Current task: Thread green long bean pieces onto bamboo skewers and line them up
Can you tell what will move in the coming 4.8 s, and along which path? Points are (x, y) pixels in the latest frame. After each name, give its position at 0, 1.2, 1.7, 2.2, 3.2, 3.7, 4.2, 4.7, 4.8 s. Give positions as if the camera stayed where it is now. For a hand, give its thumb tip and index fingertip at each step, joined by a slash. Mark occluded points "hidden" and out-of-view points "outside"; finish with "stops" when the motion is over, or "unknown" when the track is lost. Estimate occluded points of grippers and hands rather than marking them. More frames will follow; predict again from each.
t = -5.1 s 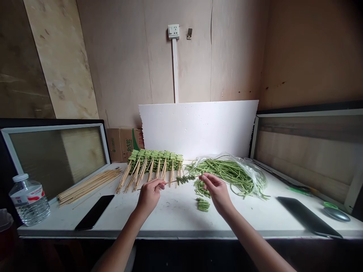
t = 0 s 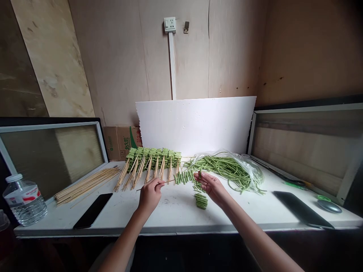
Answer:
green bean piece: (200, 175) (198, 176) (199, 176) (197, 178) (195, 180) (193, 182) stops
left hand: (161, 183)/(163, 186) (158, 183)/(163, 186) (156, 188)/(165, 187) (156, 187)/(164, 187) (157, 189)/(165, 188) (156, 188)/(163, 189) stops
right hand: (202, 173)/(197, 174) (200, 175)/(196, 176) (200, 174)/(198, 176) (198, 177)/(197, 178) (197, 179)/(195, 179) (195, 181)/(194, 182) stops

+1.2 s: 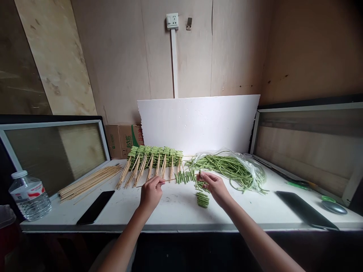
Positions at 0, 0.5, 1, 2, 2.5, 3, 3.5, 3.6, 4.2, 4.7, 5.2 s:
green bean piece: (200, 175) (201, 175) (199, 176) (197, 179) (195, 181) (196, 180) (195, 181) (194, 181) (193, 181) hidden hidden
right hand: (202, 174)/(198, 175) (202, 173)/(200, 175) (200, 176)/(199, 177) (198, 178)/(197, 178) (197, 180)/(196, 181) (196, 179)/(195, 180) (196, 179)/(195, 183) (196, 179)/(195, 183) (192, 183)/(193, 180) (202, 194)/(206, 195) (206, 198)/(205, 198)

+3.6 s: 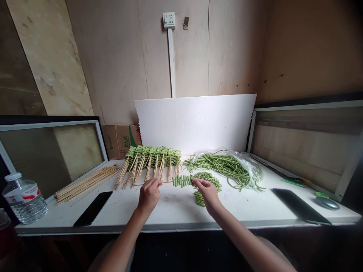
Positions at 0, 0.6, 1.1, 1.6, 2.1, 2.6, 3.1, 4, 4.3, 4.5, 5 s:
green bean piece: hidden hidden hidden (203, 193) (199, 183) (197, 175) stops
right hand: (193, 178)/(193, 182) (190, 183)/(191, 179) (200, 193)/(204, 194) (204, 197)/(203, 196) (201, 186)/(198, 188) (199, 175)/(197, 178) stops

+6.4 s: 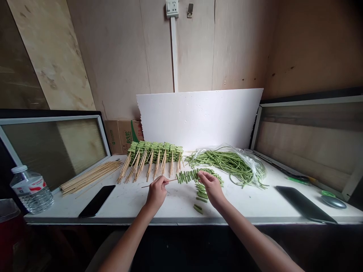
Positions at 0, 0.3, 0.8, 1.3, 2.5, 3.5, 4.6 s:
bamboo skewer with green bean pieces: (177, 178) (177, 178) (177, 176) (173, 173) (170, 173) (176, 175) (176, 175)
green bean piece: hidden hidden hidden hidden (203, 188) (203, 170) (201, 171)
left hand: (163, 184)/(169, 185) (162, 184)/(169, 184) (161, 183)/(168, 183) (159, 180)/(164, 180) (157, 179)/(162, 179) (162, 179)/(168, 179) (163, 179)/(168, 180)
right hand: (199, 172)/(197, 174) (198, 173)/(197, 174) (196, 173)/(196, 175) (196, 176)/(197, 178) (203, 192)/(201, 189) (205, 169)/(204, 168) (203, 169)/(201, 171)

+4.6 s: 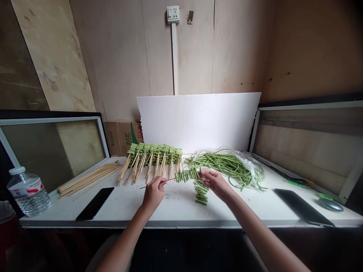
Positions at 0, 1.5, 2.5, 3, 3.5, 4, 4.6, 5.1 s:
bamboo skewer with green bean pieces: (175, 178) (174, 180) (177, 179) (187, 176) (167, 196) (169, 198) (173, 199) (174, 199)
left hand: (162, 181)/(167, 183) (159, 185)/(166, 185) (162, 183)/(167, 185) (167, 188)/(168, 191) (142, 194)/(142, 196) (173, 195)/(174, 195) (172, 197)/(174, 198) (175, 197)/(174, 198)
right hand: (202, 172)/(200, 173) (198, 175)/(197, 176) (197, 176)/(198, 178) (207, 168)/(207, 170) (195, 176)/(194, 181) (184, 202)/(173, 196) (177, 209)/(177, 182) (194, 202)/(181, 182)

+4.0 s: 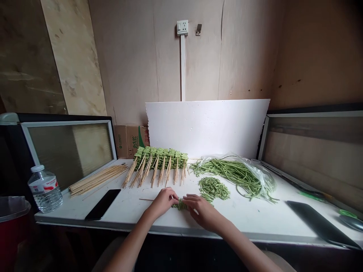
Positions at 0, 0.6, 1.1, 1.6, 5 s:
bamboo skewer with green bean pieces: (175, 204) (179, 205) (179, 205) (178, 204) (149, 156)
left hand: (178, 200)/(179, 201) (177, 203)/(179, 204) (181, 203)/(179, 204) (181, 205)/(179, 203) (155, 167)/(153, 165)
right hand: (189, 208)/(179, 202) (183, 216)/(183, 188) (200, 209)/(187, 187) (202, 204)/(188, 190) (225, 201)/(217, 201)

